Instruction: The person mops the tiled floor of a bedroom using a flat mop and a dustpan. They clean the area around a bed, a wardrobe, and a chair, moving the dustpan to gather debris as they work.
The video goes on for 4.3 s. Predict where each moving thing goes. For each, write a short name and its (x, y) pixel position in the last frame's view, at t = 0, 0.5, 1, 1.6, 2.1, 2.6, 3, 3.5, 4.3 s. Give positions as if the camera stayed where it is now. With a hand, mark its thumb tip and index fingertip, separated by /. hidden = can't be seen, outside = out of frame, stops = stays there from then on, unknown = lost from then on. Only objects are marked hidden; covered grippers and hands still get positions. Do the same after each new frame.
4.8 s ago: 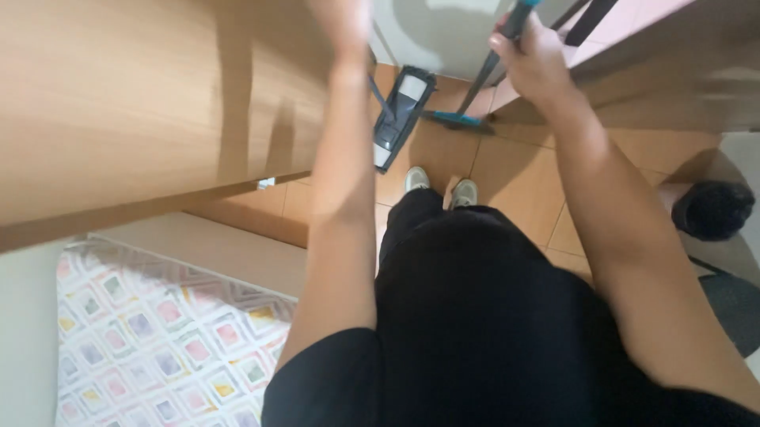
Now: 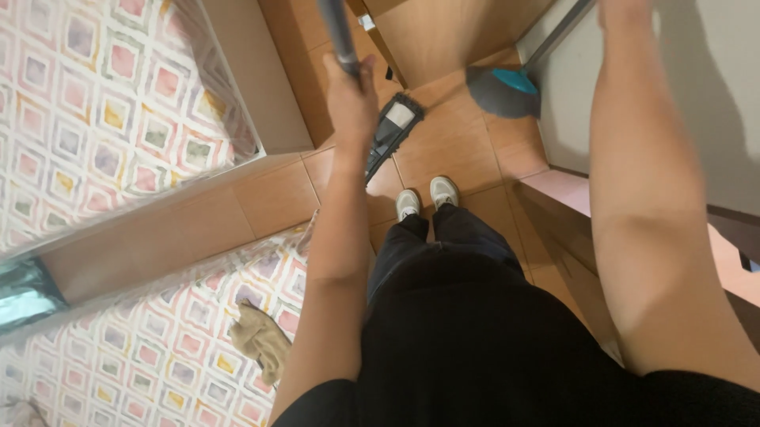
flat mop with grey handle: (351, 71) (361, 88) (345, 266) (326, 324) (364, 315) (349, 309) (301, 174) (229, 93) (222, 56)
left hand: (367, 57)/(348, 61) (375, 93)/(357, 89) (381, 204)/(361, 195) (380, 316)/(367, 306) (401, 337)/(390, 330) (389, 326)/(378, 310) (310, 247)/(290, 224) (248, 190)/(231, 171) (280, 85)/(267, 66)

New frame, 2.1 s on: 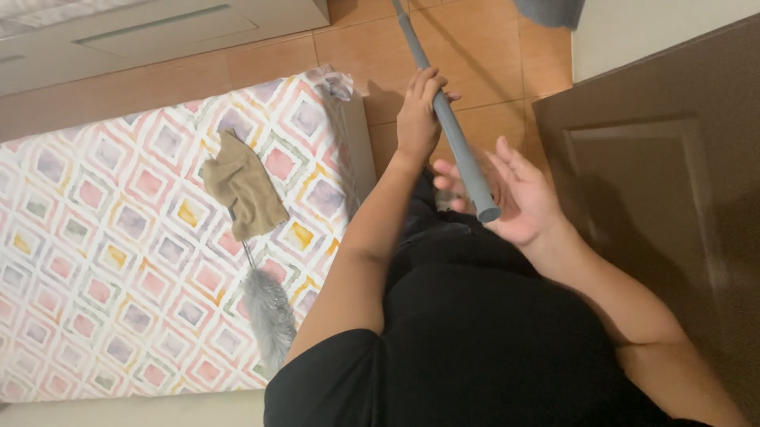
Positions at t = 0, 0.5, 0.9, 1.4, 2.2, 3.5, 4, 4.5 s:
flat mop with grey handle: (419, 55) (409, 29) outside outside outside outside outside outside
left hand: (454, 96)/(444, 82) (438, 92)/(436, 51) outside outside outside outside outside outside
right hand: (495, 145)/(461, 140) (446, 105)/(441, 106) outside outside outside outside outside outside

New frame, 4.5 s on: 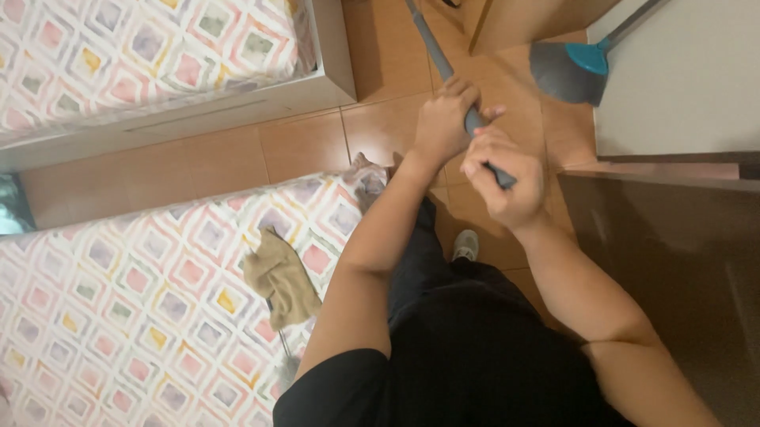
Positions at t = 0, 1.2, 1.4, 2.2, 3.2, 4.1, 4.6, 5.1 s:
flat mop with grey handle: (439, 62) outside outside outside (444, 229) (435, 153) (429, 24) outside
left hand: (502, 108)/(470, 109) outside outside outside (477, 244)/(470, 241) (471, 185)/(461, 179) (465, 78)/(456, 73) outside
right hand: (471, 163)/(471, 170) outside outside outside (465, 341)/(469, 346) (451, 262)/(455, 266) (441, 115)/(447, 121) outside

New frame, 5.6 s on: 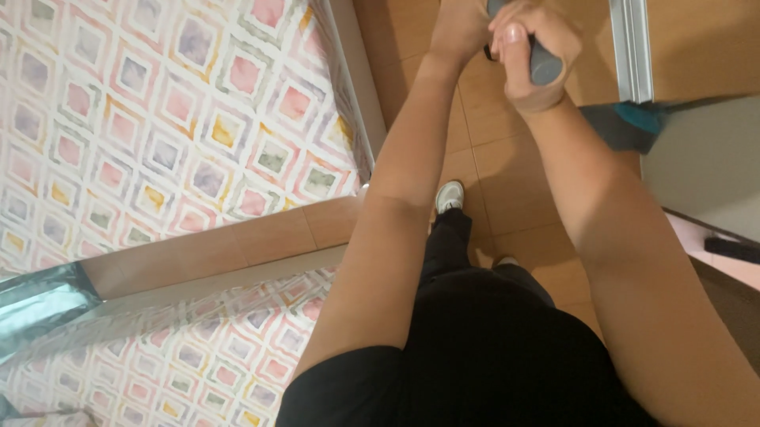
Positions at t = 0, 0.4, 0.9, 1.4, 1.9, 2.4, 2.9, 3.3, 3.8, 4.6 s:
flat mop with grey handle: (498, 9) (527, 90) (562, 267) (565, 341) (529, 314) outside outside outside outside (589, 340)
left hand: (504, 10)/(495, 10) (522, 78)/(523, 63) (576, 271)/(579, 265) (574, 332)/(571, 327) (545, 308)/(538, 299) outside/(618, 423) outside outside (600, 393)/(586, 388) (684, 280)/(665, 276)
right hand: (517, 26)/(507, 42) (545, 136)/(537, 145) (636, 395)/(624, 392) outside (561, 425)/(560, 426) outside outside outside outside outside

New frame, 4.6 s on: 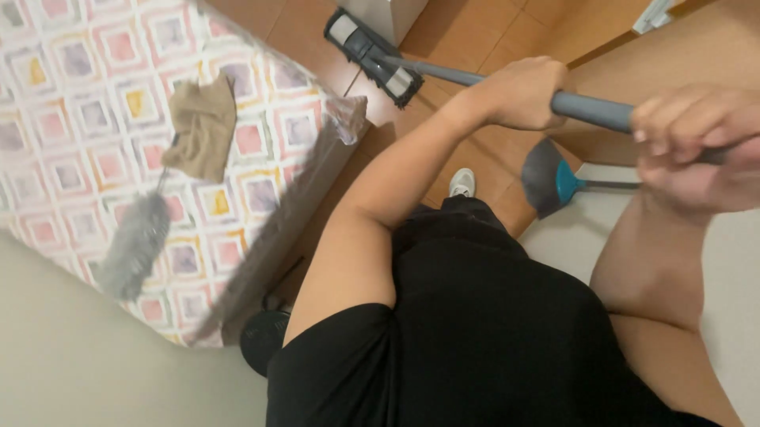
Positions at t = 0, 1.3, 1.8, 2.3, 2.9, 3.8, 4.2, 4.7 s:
flat mop with grey handle: (468, 79) (345, 52) outside outside outside outside outside outside
left hand: (556, 115)/(545, 111) (381, 73)/(374, 59) outside outside outside outside outside outside
right hand: outside/(699, 141) (408, 100)/(415, 104) outside outside outside unknown

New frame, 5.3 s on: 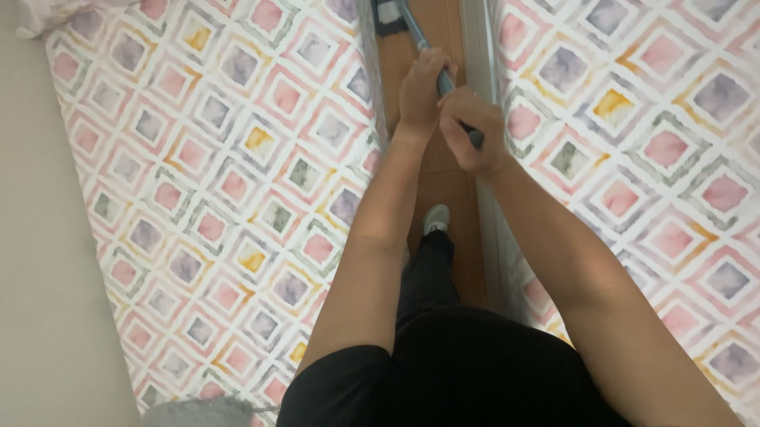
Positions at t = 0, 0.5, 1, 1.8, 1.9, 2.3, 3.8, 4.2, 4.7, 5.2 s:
flat mop with grey handle: (422, 45) (451, 59) (469, 125) (474, 58) (475, 105) (470, 24) (462, 344) outside outside outside
left hand: (449, 73)/(445, 72) (475, 90)/(469, 83) (491, 166)/(486, 152) (485, 118)/(487, 96) (490, 184)/(489, 159) (482, 88)/(483, 67) (488, 332)/(481, 327) outside outside outside
right hand: (445, 125)/(446, 133) (471, 147)/(483, 157) (473, 262)/(496, 269) (467, 181)/(489, 189) (459, 260)/(491, 267) (463, 123)/(474, 131) outside outside outside outside

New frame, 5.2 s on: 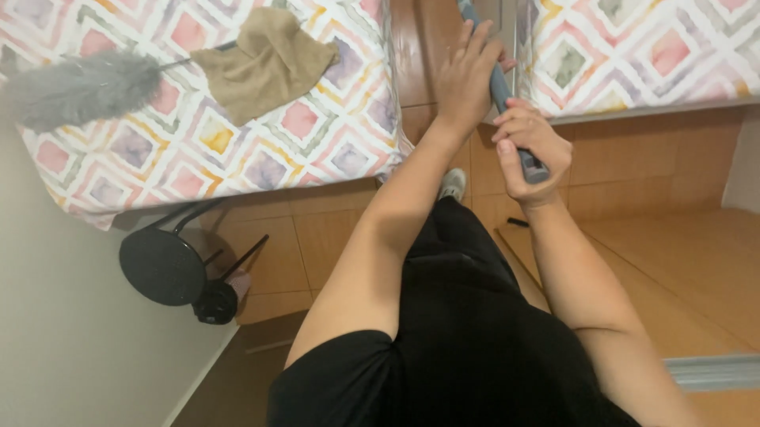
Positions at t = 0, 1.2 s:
flat mop with grey handle: (481, 42) (464, 145)
left hand: (512, 63)/(498, 59) (454, 123)/(470, 121)
right hand: (508, 141)/(508, 146) (448, 224)/(452, 231)

